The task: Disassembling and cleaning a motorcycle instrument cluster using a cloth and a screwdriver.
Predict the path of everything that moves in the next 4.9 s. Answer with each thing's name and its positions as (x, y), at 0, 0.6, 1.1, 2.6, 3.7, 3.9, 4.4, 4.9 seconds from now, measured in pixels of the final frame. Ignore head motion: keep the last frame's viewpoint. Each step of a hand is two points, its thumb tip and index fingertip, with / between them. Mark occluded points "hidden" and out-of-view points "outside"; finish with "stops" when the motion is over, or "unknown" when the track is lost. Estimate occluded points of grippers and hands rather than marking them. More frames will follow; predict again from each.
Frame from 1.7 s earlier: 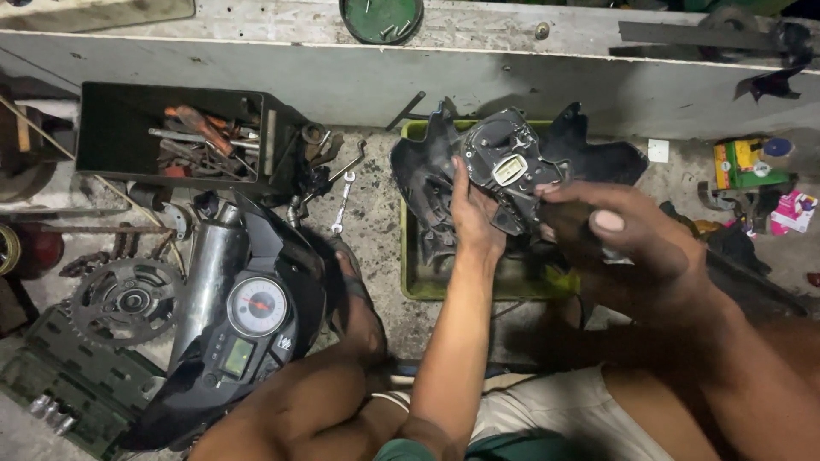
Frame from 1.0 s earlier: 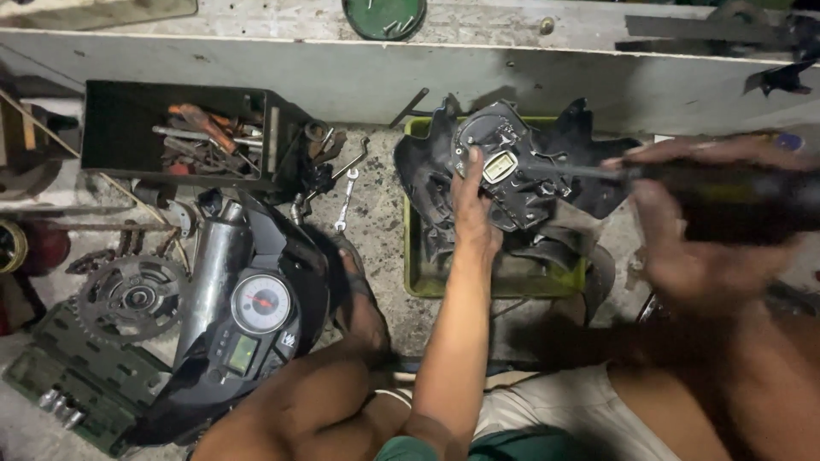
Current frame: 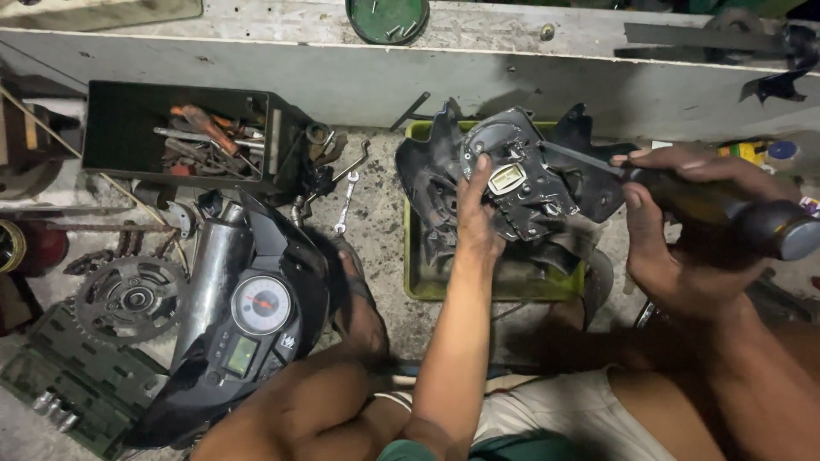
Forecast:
long screwdriver with dark amber handle: (669, 195) (661, 188) (659, 153) (653, 124) (644, 122) (636, 124) (640, 112) (648, 116)
left hand: (484, 166)/(491, 151) (495, 168)/(494, 145) (503, 166)/(497, 140) (488, 162)/(492, 150) (498, 163)/(495, 158) (497, 162)/(493, 159) stops
right hand: (630, 193)/(698, 167) (624, 163)/(784, 163) (618, 140)/(745, 104) (671, 159)/(699, 98) (681, 134)/(698, 91) (638, 133)/(688, 105) (673, 122)/(689, 88) (680, 134)/(700, 88)

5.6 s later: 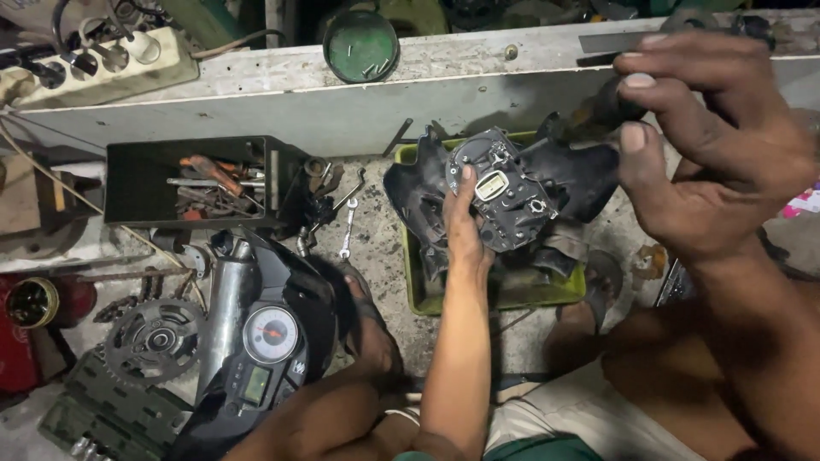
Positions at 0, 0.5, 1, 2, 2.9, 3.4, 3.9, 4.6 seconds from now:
black instrument cluster with white connector: (500, 190) (501, 188) (501, 188) (503, 188) (499, 189) (502, 190) (495, 187) (445, 177)
long screwdriver with dark amber handle: (587, 117) (584, 126) (592, 116) (597, 109) (585, 118) (592, 123) (598, 115) (588, 141)
left hand: (465, 174)/(478, 165) (468, 172)/(481, 166) (467, 172)/(477, 165) (470, 173)/(480, 165) (468, 172)/(474, 169) (470, 174)/(478, 165) (460, 172)/(471, 164) (408, 170)/(428, 160)
right hand: (612, 127)/(620, 97) (588, 138)/(619, 111) (635, 120)/(627, 100) (635, 104)/(658, 85) (599, 119)/(624, 87) (600, 117)/(640, 81) (626, 101)/(692, 54) (625, 125)/(660, 84)

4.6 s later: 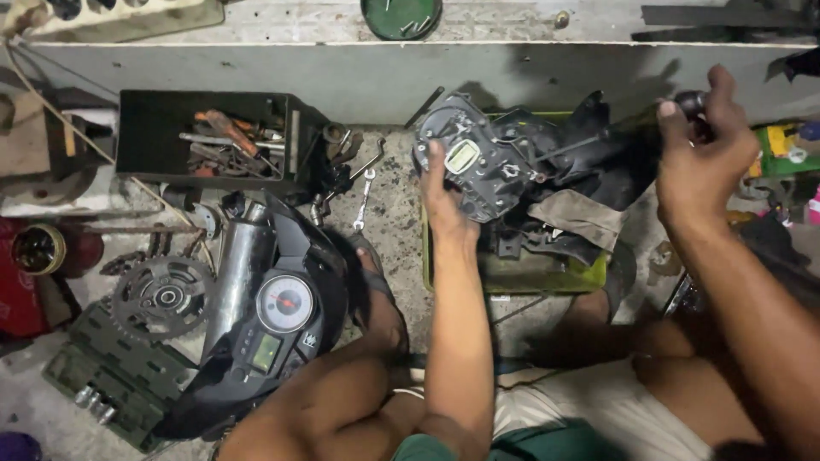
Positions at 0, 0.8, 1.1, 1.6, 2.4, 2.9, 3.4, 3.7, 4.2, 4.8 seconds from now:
black instrument cluster with white connector: (471, 159) (497, 165) (527, 174) (528, 179) (528, 178) (529, 182) (525, 189) stops
long screwdriver with dark amber handle: (628, 129) (591, 137) (644, 122) stops
left hand: (435, 149)/(454, 140) (463, 148)/(476, 136) (500, 147)/(503, 146) (507, 154)/(505, 148) (510, 157)/(509, 149) (514, 159)/(513, 146) (512, 164)/(521, 163) (509, 163)/(507, 157) (512, 166)/(490, 165) (507, 168)/(492, 169)
right hand: (670, 114)/(716, 72) (610, 141)/(611, 122) (562, 151)/(564, 142) (566, 163)/(571, 153) (570, 167)/(569, 149) (575, 174)/(578, 156) (571, 193)/(574, 175) (572, 180)/(570, 157) (572, 185)/(572, 170) (568, 192)/(566, 179)

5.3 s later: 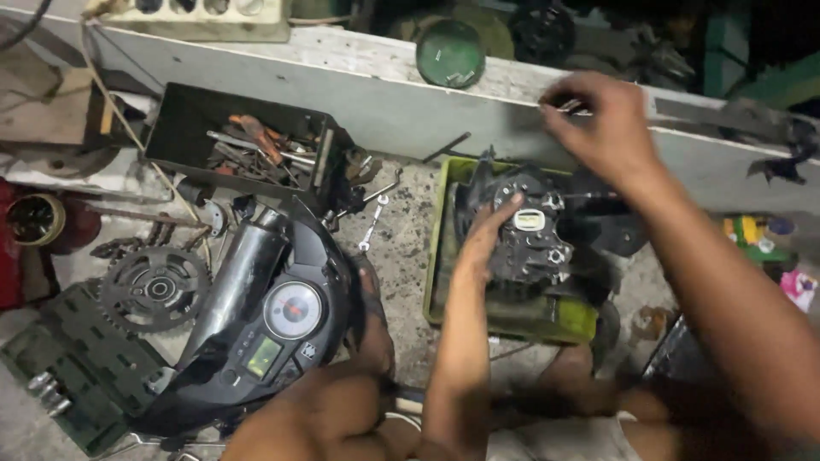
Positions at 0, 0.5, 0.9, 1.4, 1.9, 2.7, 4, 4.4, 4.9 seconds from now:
black instrument cluster with white connector: (529, 228) (529, 219) (561, 205) (612, 218) (596, 218) (520, 185) (571, 211) (586, 217) (588, 220)
long screwdriver with dark amber handle: (592, 202) (592, 202) (592, 202) (592, 202) (592, 202) (638, 190) (792, 168) (749, 246) (735, 245)
left hand: (520, 202)/(495, 206) (506, 196)/(514, 191) (533, 196)/(522, 178) (528, 212)/(573, 177) (516, 210)/(567, 180) (484, 206)/(488, 187) (535, 235)/(548, 175) (550, 240)/(564, 183) (555, 243)/(567, 184)
right hand: (550, 116)/(553, 100) (472, 60)/(468, 45) (629, 247)/(620, 224) (654, 280)/(659, 261) (633, 274)/(634, 255) (670, 222)/(677, 176) outside (791, 253)/outside (747, 256)/outside

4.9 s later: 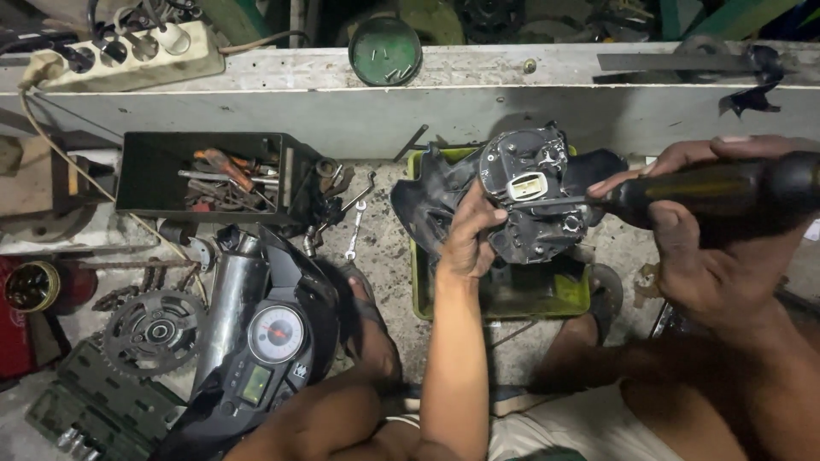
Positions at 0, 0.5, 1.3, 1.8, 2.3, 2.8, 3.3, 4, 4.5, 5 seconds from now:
black instrument cluster with white connector: (532, 193) (539, 200) (546, 197) (474, 187) (466, 184) (477, 173) (481, 175) (486, 179) (501, 184) (514, 189)
long screwdriver with dark amber handle: (666, 196) (640, 209) (676, 164) (651, 147) (569, 200) (664, 186) (649, 208) (630, 192) (635, 181) (634, 155)
left hand: (502, 222)/(507, 161) (515, 225)/(510, 164) (514, 223)/(514, 165) (420, 183)/(453, 163) (412, 181)/(442, 162) (431, 182)/(459, 159) (438, 177)/(471, 159) (444, 177)/(476, 163) (460, 182)/(486, 168) (467, 185)/(494, 171)
right hand: (657, 208)/(723, 150) (611, 234)/(739, 167) (645, 178)/(714, 127) (634, 158)/(703, 127) (555, 207)/(575, 195) (660, 180)/(658, 169) (595, 221)/(641, 182) (594, 196)/(724, 153) (577, 173)/(725, 114) (631, 132)/(689, 82)

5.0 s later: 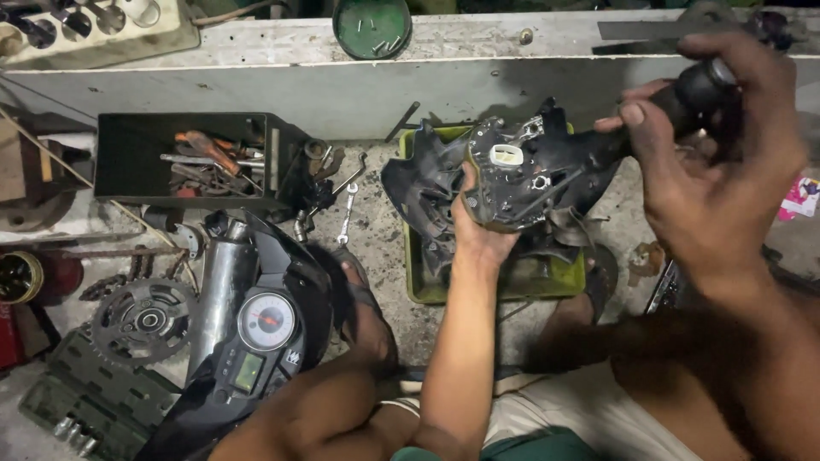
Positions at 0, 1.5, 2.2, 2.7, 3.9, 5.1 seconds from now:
black instrument cluster with white connector: (511, 170) (534, 178) stops
long screwdriver with dark amber handle: (637, 131) (626, 129) (634, 114) (633, 119) (632, 112) (638, 126)
left hand: (462, 167)/(490, 152) (475, 168)/(505, 154) (477, 170)/(510, 155) (475, 166)/(507, 151) stops
right hand: (634, 105)/(697, 47) (647, 82)/(715, 22) (681, 79)/(705, 12) (677, 95)/(724, 19) (683, 68)/(755, 8) (680, 90)/(730, 25)

